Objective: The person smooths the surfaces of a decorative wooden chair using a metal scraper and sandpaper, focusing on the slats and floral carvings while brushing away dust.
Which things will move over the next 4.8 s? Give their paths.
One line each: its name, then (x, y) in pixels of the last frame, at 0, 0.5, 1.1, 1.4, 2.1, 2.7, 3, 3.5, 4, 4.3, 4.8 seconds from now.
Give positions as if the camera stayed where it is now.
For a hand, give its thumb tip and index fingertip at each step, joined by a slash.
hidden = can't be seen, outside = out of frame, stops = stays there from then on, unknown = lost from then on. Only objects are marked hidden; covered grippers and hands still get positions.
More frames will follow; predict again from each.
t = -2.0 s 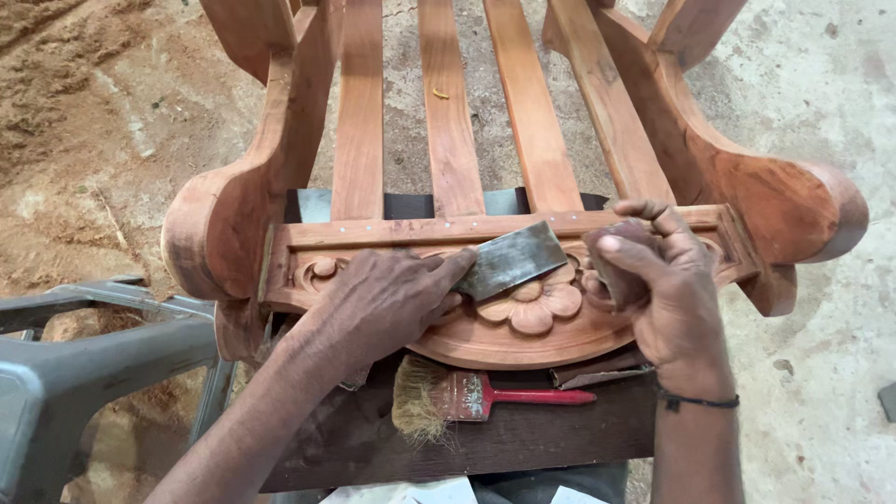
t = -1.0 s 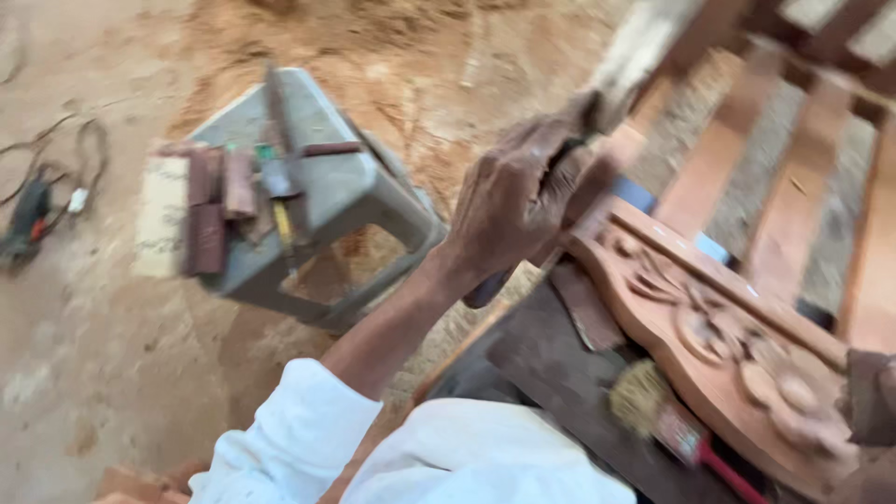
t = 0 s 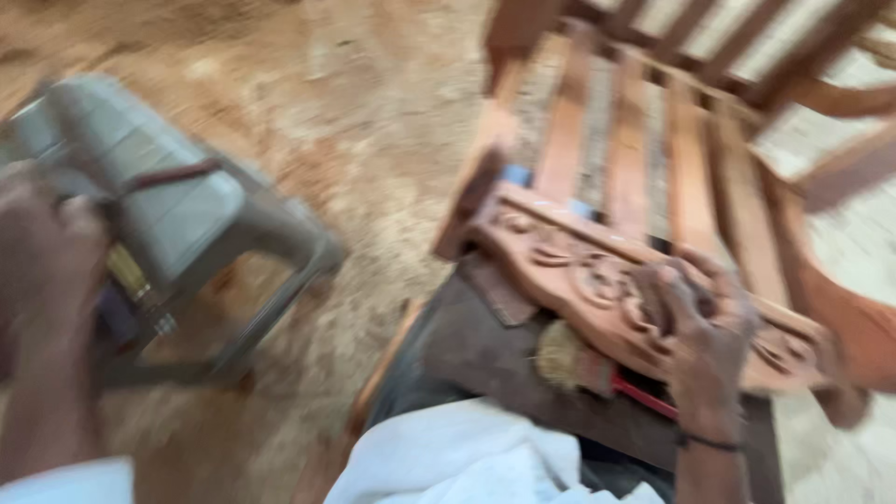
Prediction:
wide folded brown sandpaper: (661, 291) (738, 366) (759, 376) (641, 430) (606, 449) stops
narrow green-backed brown sandpaper: (500, 291) (500, 291) (500, 291) (510, 313) (534, 363) (787, 371) (764, 368) (753, 365) (728, 370) (703, 381) (702, 379)
left hand: (93, 195)/(79, 189) (641, 356)/(630, 281) (659, 281)/(653, 235) (545, 353)/(549, 336) (547, 367)/(527, 341) (664, 294)/(638, 236) (645, 231)/(613, 177) (672, 236)/(666, 191) (628, 195)/(637, 147) (636, 167)/(643, 134) (635, 170)/(627, 136)
right hand: (669, 269)/(682, 251) (743, 359)/(759, 330) (777, 376)/(790, 345) (657, 426)/(657, 396) (657, 401)/(664, 376) (787, 367)/(775, 358) (765, 365)/(751, 356) (751, 365)/(739, 357) (729, 373)/(721, 361) (702, 384)/(697, 374) (701, 380)/(695, 368)

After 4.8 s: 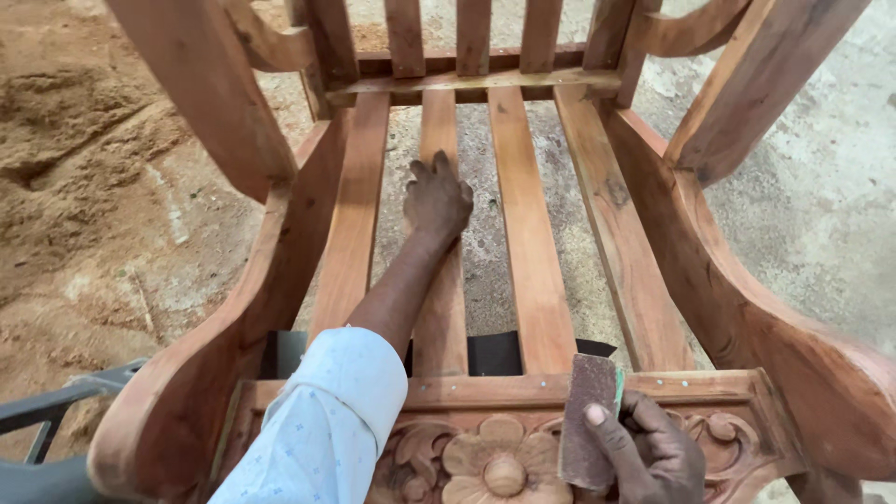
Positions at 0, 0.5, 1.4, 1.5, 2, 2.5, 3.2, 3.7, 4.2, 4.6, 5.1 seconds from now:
narrow green-backed brown sandpaper: (591, 420) (616, 410) (630, 405) (630, 403) (631, 406) (646, 415) (679, 368) (571, 355) (542, 328) (536, 310) (530, 257)
left hand: (462, 185)/(437, 156) (520, 265)/(493, 226) (566, 227)/(556, 183) (569, 238)/(561, 197) (583, 299)/(561, 244) (555, 237)/(536, 191) (532, 284)/(516, 240) (503, 270)/(477, 232) (498, 256)/(474, 227) stops
right hand: (598, 415)/(593, 397) (622, 414)/(609, 406) (631, 407)/(623, 393) (627, 408)/(620, 391) (637, 413)/(620, 387) (666, 427)/(645, 410) (683, 389)/(682, 361) (571, 384)/(561, 351) (523, 329)/(514, 286) (532, 326)/(520, 286) (538, 292)/(525, 251)

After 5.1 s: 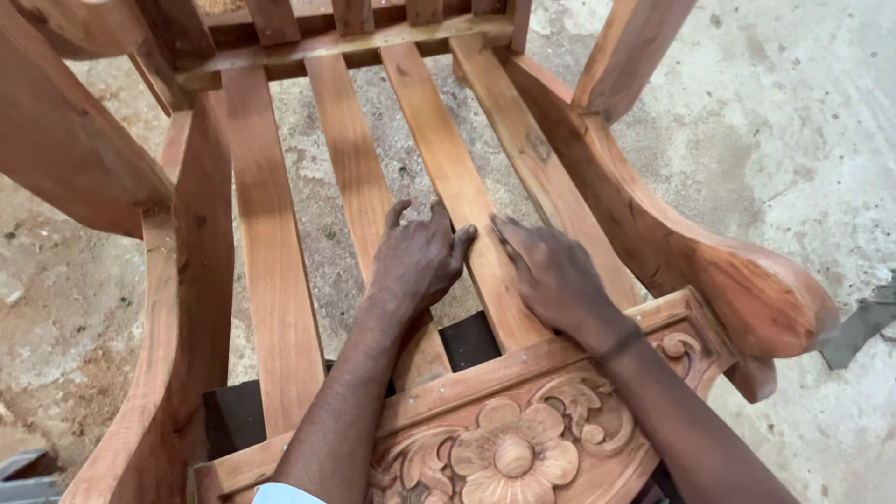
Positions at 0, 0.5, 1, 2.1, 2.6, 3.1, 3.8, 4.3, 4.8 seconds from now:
narrow green-backed brown sandpaper: (497, 224) (485, 206) (480, 196) (473, 197) (487, 188) (462, 156) (491, 208) (474, 175) (457, 143)
left hand: (471, 228)/(436, 203) (467, 230)/(436, 210) (461, 224)/(431, 202) (466, 223)/(436, 181) (469, 223)/(437, 180) (485, 232)/(434, 180) (492, 234)/(435, 180) stops
right hand: (523, 260)/(501, 222) (508, 233)/(486, 206) (497, 226)/(480, 190) (490, 220)/(462, 184) (503, 222)/(484, 179) (479, 189)/(460, 150) (503, 230)/(480, 191) (488, 196)/(465, 161) (477, 165)/(454, 136)

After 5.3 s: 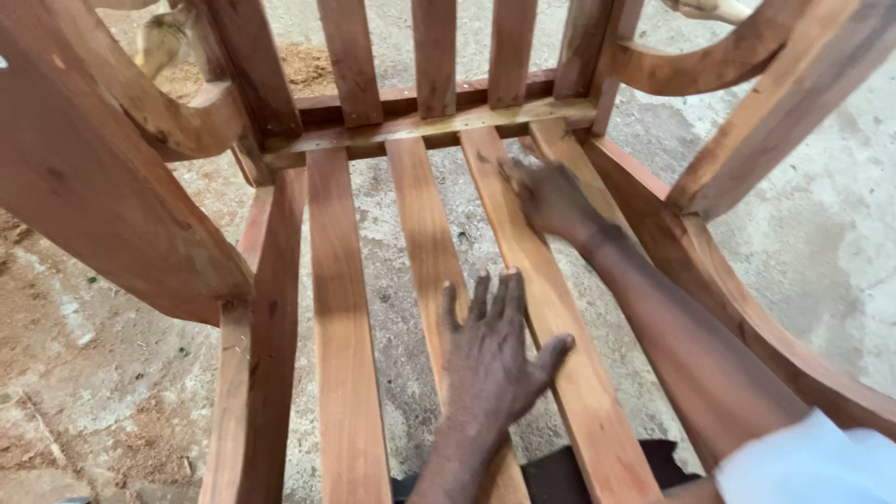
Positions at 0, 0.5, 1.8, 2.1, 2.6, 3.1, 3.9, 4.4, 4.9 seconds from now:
narrow green-backed brown sandpaper: (505, 168) (506, 143) (498, 126) (507, 143) (493, 137) (500, 129) (500, 130) (497, 134) (493, 127)
left hand: (571, 339)/(508, 272) (577, 342)/(511, 273) (575, 334)/(510, 270) (575, 332)/(509, 265) (570, 335)/(507, 270) (574, 337)/(512, 272) (574, 332)/(509, 265) (507, 275)/(391, 247) (452, 259)/(356, 212)
right hand: (513, 179)/(494, 158) (514, 165)/(506, 155) (509, 147)/(500, 133) (512, 155)/(499, 143) (511, 155)/(499, 140) (512, 150)/(499, 132) (512, 152)/(505, 145) (506, 144)/(494, 126) (510, 147)/(493, 127)

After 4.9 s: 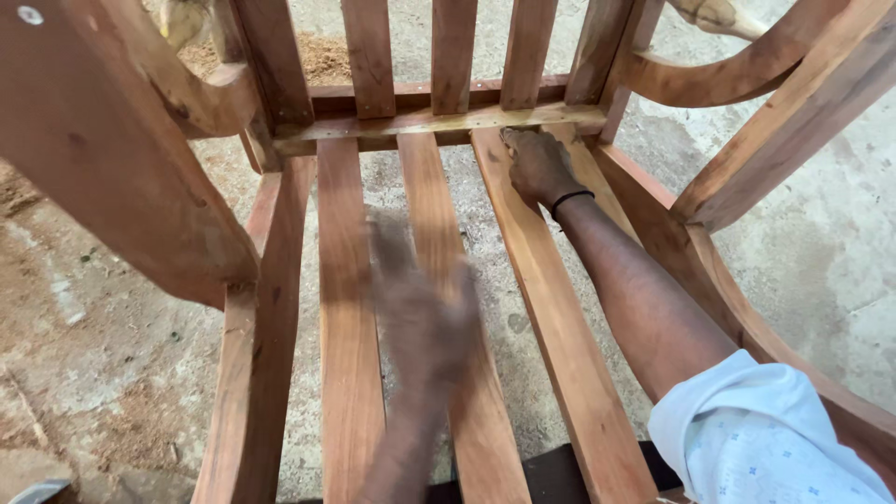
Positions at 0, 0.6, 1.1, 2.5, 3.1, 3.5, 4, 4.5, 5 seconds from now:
narrow green-backed brown sandpaper: (508, 137) (511, 140) (513, 137) (520, 155) (526, 162) (526, 162) (530, 169) (597, 354) (525, 165)
left hand: (468, 257)/(379, 203) (374, 232)/(279, 196) (520, 295)/(455, 233) (481, 287)/(413, 255) (488, 282)/(402, 239) (485, 289)/(407, 250) stops
right hand: (524, 157)/(508, 137) (521, 159)/(517, 152) (524, 161)/(516, 145) (527, 170)/(516, 158) (532, 182)/(517, 166) (539, 180)/(523, 170) (544, 186)/(530, 171) (625, 397)/(586, 337) (538, 179)/(520, 171)

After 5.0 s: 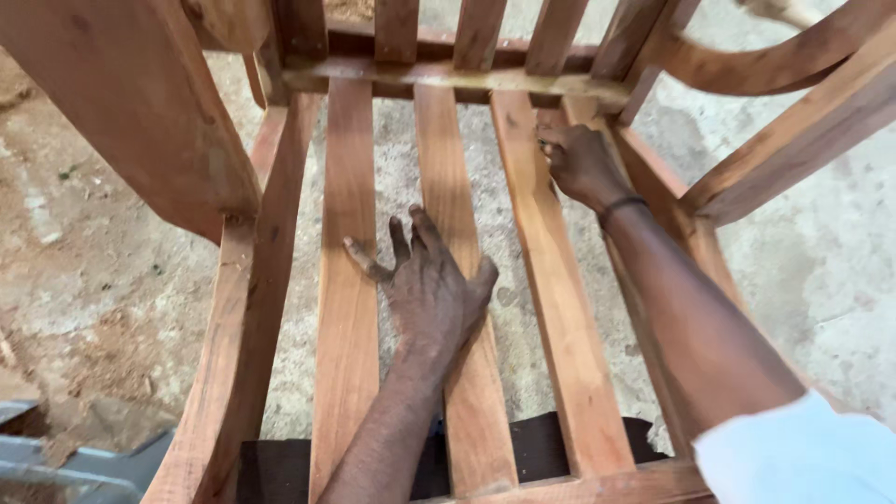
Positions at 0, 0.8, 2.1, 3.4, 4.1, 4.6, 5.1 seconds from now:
narrow green-backed brown sandpaper: (543, 136) (598, 329) (604, 365) (613, 328) (542, 198) (599, 339) (555, 139)
right hand: (554, 152)/(536, 142) (626, 375)/(600, 318) (639, 423)/(610, 361) (630, 368)/(612, 321) (555, 231)/(525, 202) (627, 393)/(597, 323) (557, 166)/(545, 139)

